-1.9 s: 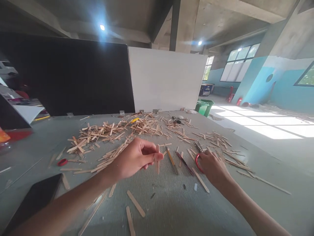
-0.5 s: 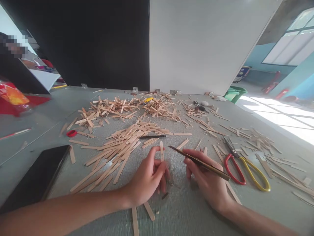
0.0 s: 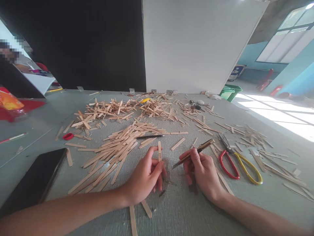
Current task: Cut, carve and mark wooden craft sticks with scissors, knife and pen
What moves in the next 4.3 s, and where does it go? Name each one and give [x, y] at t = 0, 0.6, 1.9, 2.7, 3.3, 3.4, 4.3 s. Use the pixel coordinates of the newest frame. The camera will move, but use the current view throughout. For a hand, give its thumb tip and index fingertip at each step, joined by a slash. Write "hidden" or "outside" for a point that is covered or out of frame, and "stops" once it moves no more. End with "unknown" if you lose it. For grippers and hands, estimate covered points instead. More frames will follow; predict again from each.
metal craft knife: [193, 153] [206, 181] [203, 181] [202, 188] [198, 193] [198, 192] [201, 192]
wooden craft stick: [160, 155] [164, 158] stops
left hand: [166, 159]/[163, 153] [170, 165]/[169, 162] [172, 168]/[170, 166] [171, 171]/[169, 167] [171, 169]/[169, 167] stops
right hand: [187, 148]/[181, 163] [180, 169]/[176, 171] [181, 169]/[171, 165] [177, 174]/[168, 168] [177, 177]/[165, 168] stops

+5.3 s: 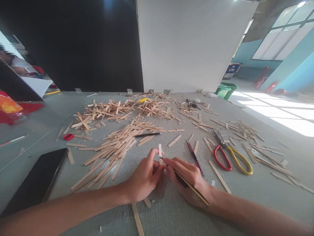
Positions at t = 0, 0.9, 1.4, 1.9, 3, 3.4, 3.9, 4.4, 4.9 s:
metal craft knife: [185, 182] [187, 183] [193, 190] [196, 169] [190, 177] [185, 201] [195, 180] [196, 193] [183, 187]
wooden craft stick: [160, 157] [162, 155] [158, 152] [161, 150] [166, 155] [167, 159] [166, 159] [166, 159] [161, 160]
left hand: [168, 161]/[165, 160] [170, 159]/[166, 157] [165, 156]/[162, 152] [166, 155]/[164, 155] [167, 165]/[170, 158] [170, 167]/[171, 162] [168, 168]/[169, 162] [169, 170]/[170, 159] [166, 163]/[166, 153]
right hand: [170, 169]/[160, 165] [171, 170]/[161, 164] [175, 171]/[165, 164] [178, 157]/[173, 158] [173, 163]/[168, 168] [171, 172]/[168, 184] [176, 161]/[169, 176] [174, 172]/[167, 184] [173, 166]/[165, 168]

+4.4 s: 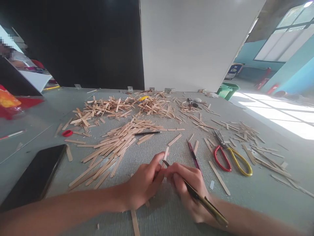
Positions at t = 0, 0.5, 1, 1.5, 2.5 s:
metal craft knife: [195, 193] [182, 187] [190, 183] [208, 199] hidden
wooden craft stick: [165, 158] [160, 159] [168, 158] [169, 162] [168, 166]
left hand: [168, 169]/[169, 158] [165, 163]/[165, 153] [163, 164]/[165, 171] [161, 167]/[160, 178] [162, 169]/[160, 181]
right hand: [173, 172]/[165, 183] [173, 165]/[164, 167] [171, 163]/[175, 176] [174, 170]/[174, 176] [167, 173]/[171, 181]

